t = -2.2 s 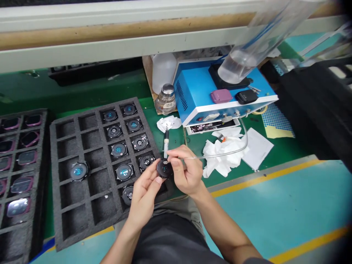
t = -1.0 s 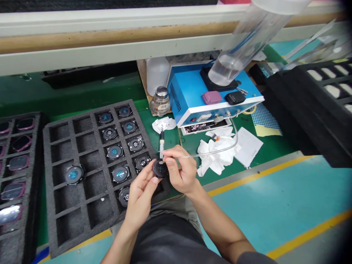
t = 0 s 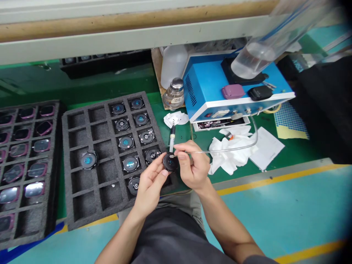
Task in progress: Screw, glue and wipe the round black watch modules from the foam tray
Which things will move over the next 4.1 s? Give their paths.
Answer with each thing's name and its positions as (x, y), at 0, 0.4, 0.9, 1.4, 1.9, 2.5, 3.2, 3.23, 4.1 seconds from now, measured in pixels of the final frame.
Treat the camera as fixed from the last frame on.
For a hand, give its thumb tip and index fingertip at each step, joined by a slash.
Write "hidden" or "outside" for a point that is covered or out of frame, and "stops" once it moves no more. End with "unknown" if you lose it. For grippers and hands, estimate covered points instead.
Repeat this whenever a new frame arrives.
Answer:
thin clear tube with nozzle: (235, 149) (235, 149) (238, 150) (242, 154) (242, 151) (241, 155) (234, 155) (235, 155) (240, 152)
left hand: (168, 169)/(167, 152) (168, 169)/(167, 152) (169, 170)/(167, 152) (170, 174)/(167, 155) (170, 176)/(168, 158) (170, 176)/(171, 161) (169, 174)/(169, 157) stops
right hand: (180, 154)/(174, 149) (180, 154)/(173, 149) (180, 154)/(174, 151) (180, 156)/(173, 150) (178, 155)/(171, 150) (180, 158)/(174, 157) stops

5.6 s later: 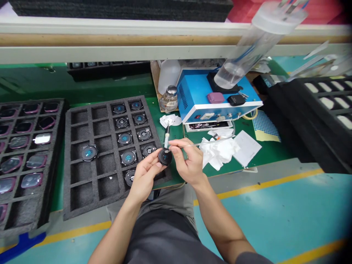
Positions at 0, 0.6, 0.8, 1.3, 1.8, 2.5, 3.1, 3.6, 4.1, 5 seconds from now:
round black watch module: (165, 156) (165, 156) (165, 156) (165, 157) (165, 157) (166, 158) (166, 159) (166, 159) (140, 153) (147, 157)
thin clear tube with nozzle: (217, 141) (218, 141) (218, 141) (217, 142) (218, 141) (223, 143) (226, 144) (225, 143) (225, 168) (173, 170)
left hand: (164, 162)/(164, 149) (164, 162)/(163, 149) (164, 162)/(163, 149) (164, 162)/(164, 149) (165, 160)/(164, 149) (171, 159)/(165, 149) (172, 160)/(165, 150) (171, 160)/(166, 150) (145, 154)/(137, 147) (149, 160)/(143, 153)
right hand: (173, 148)/(169, 146) (173, 149)/(169, 145) (174, 148)/(169, 145) (173, 149)/(169, 145) (173, 149)/(168, 146) (177, 152)/(171, 148) (177, 152)/(172, 149) (177, 152)/(171, 149) (194, 165)/(187, 169) (172, 143)/(163, 144)

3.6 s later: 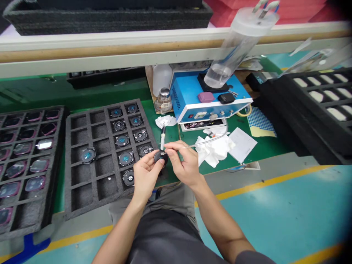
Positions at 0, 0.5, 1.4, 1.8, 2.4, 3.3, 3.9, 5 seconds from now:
round black watch module: (161, 158) (134, 153) (139, 157) (140, 158) (144, 159) stops
thin clear tube with nozzle: (211, 140) (215, 164) (164, 167) stops
glue syringe: (163, 138) (163, 138) (163, 138) (161, 143) (180, 126) (169, 145) (172, 145) (179, 143)
left hand: (165, 159)/(160, 150) (139, 154)/(132, 148) (144, 160)/(139, 154) (144, 160)/(139, 154) (149, 161)/(144, 153) (151, 162)/(147, 154) stops
right hand: (169, 151)/(164, 148) (188, 163)/(182, 167) (168, 143)/(159, 145) (169, 148)/(163, 152) (194, 121)/(183, 118) (191, 124)/(186, 150) (194, 125)/(189, 149) (201, 125)/(195, 148)

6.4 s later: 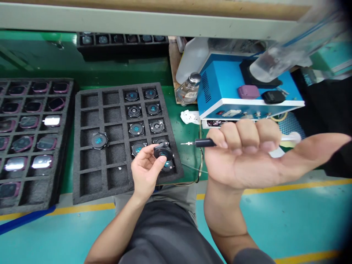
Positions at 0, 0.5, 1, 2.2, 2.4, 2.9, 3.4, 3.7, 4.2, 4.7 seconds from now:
round black watch module: (163, 153) (163, 154) (165, 155) (120, 117) (121, 123) stops
glue syringe: (242, 140) (247, 110) (204, 111) (190, 136) stops
white wiping cloth: hidden hidden (244, 150) (244, 150) (244, 150) (265, 138) (333, 143) (284, 143) (224, 135) (181, 195)
left hand: (165, 156)/(160, 147) (167, 157)/(160, 149) (167, 160)/(162, 152) (123, 116)/(116, 99) (165, 140)/(161, 122) (233, 150)/(225, 149) (320, 134)/(288, 138) (280, 126)/(260, 127) (208, 122)/(199, 125) (174, 165)/(171, 172)
right hand: outside/(265, 154) (274, 94)/(245, 108) (207, 103)/(198, 106) (273, 162)/(267, 155) (253, 156)/(255, 149) (293, 140)/(278, 137) (348, 145)/(326, 140) (316, 144)/(296, 142) (259, 148)/(258, 135) (192, 178)/(187, 164)

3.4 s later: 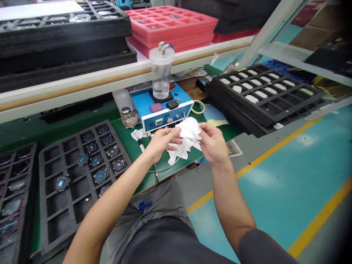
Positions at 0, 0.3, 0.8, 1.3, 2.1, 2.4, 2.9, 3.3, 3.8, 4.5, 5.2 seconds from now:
white wiping cloth: (189, 130) (167, 139) (132, 148) (116, 197) (113, 211) (117, 189) (121, 188) (118, 193) (112, 200) (108, 203) (103, 213)
left hand: (181, 127)/(180, 133) (155, 133)/(154, 135) (120, 144)/(120, 147) (109, 179)/(110, 185) (105, 206)/(109, 208) (101, 181)/(104, 181) (105, 200)/(113, 197) (102, 206)/(112, 204) (116, 204)/(111, 173) (108, 200)/(104, 182) (105, 212)/(100, 187)
right hand: (195, 128)/(195, 128) (187, 132)/(185, 134) (167, 145)/(168, 137) (123, 183)/(119, 174) (122, 192)/(123, 193) (128, 167)/(127, 169) (137, 187)/(134, 190) (124, 187)/(127, 184) (114, 194)/(118, 194) (114, 193)/(110, 186) (105, 205)/(116, 202)

